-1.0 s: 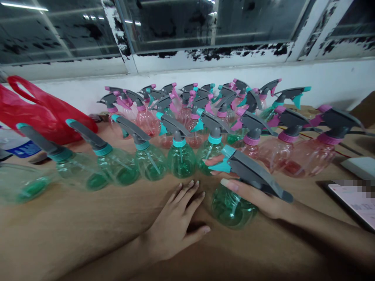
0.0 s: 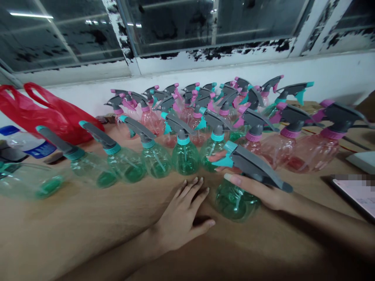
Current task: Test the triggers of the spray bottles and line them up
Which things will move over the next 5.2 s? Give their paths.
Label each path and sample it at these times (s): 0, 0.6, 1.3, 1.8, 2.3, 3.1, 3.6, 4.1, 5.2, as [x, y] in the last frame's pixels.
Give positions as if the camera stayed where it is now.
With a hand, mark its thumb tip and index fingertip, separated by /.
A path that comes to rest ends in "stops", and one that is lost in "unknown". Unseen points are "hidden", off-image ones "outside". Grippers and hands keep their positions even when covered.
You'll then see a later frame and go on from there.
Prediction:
green spray bottle with grey and teal trigger: [239, 189] [200, 216] [38, 251] [33, 208] [52, 187] [53, 174] stops
green spray bottle with grey and teal trigger: [87, 164] [87, 164] [87, 164] [87, 164] [85, 176] [66, 206] [129, 245] [195, 209] [239, 189]
left hand: [214, 224]/[208, 190] [204, 242]/[197, 192] [67, 262]/[56, 227] [40, 216]/[17, 207] [55, 192]/[41, 177] [12, 233]/outside outside/[121, 234] [202, 252]/[189, 197] [218, 236]/[216, 187]
right hand: [226, 179]/[214, 160] [185, 204]/[177, 183] outside outside [43, 155]/[58, 135] [15, 187]/[27, 166] [40, 268]/[60, 226] [217, 276]/[194, 189] [225, 169]/[224, 162]

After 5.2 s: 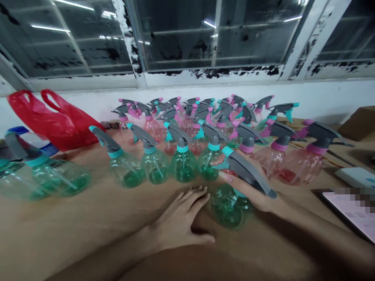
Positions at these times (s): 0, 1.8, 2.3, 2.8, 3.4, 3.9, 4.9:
left hand: [212, 246]/[212, 196] [213, 236]/[211, 200] stops

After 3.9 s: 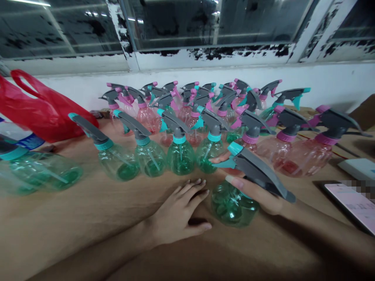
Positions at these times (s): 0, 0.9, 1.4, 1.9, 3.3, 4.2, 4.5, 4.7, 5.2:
right hand: [227, 180]/[220, 167] [226, 183]/[221, 170] [226, 182]/[220, 169] [228, 180]/[220, 177] [226, 190]/[218, 171] unknown

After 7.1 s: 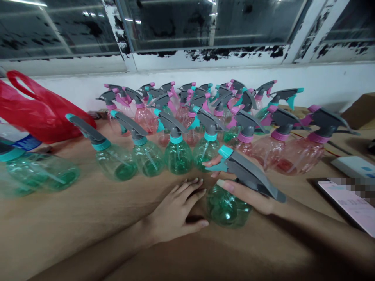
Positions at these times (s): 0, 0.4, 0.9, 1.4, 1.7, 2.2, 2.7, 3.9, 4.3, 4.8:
right hand: [219, 186]/[212, 169] [218, 182]/[222, 184] [218, 188]/[211, 171] [219, 188]/[212, 171] [220, 189]/[213, 171] [219, 189]/[213, 170] [217, 188]/[211, 170] [217, 185]/[211, 171] [219, 185]/[213, 173] [219, 185]/[214, 172]

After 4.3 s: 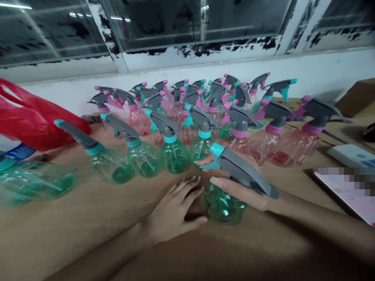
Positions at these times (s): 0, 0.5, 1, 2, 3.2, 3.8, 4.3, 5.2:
green spray bottle with grey and teal trigger: [227, 191] [227, 191] [227, 192] [222, 207] [62, 191] [66, 177] [68, 173] [68, 173]
green spray bottle with grey and teal trigger: [107, 160] [107, 160] [107, 160] [107, 160] [107, 160] [108, 167] [102, 180] [212, 202]
left hand: [206, 221]/[204, 187] [206, 221]/[205, 188] [205, 221]/[203, 188] [202, 233]/[198, 192] [71, 203]/[51, 189] [73, 186]/[57, 172] [65, 221]/[38, 196] [226, 249]/[199, 195]
right hand: [213, 183]/[207, 171] [213, 184]/[207, 171] [213, 183]/[208, 170] [202, 196]/[195, 176] outside [69, 143]/[80, 130] [51, 157]/[69, 145] [195, 221]/[199, 181]

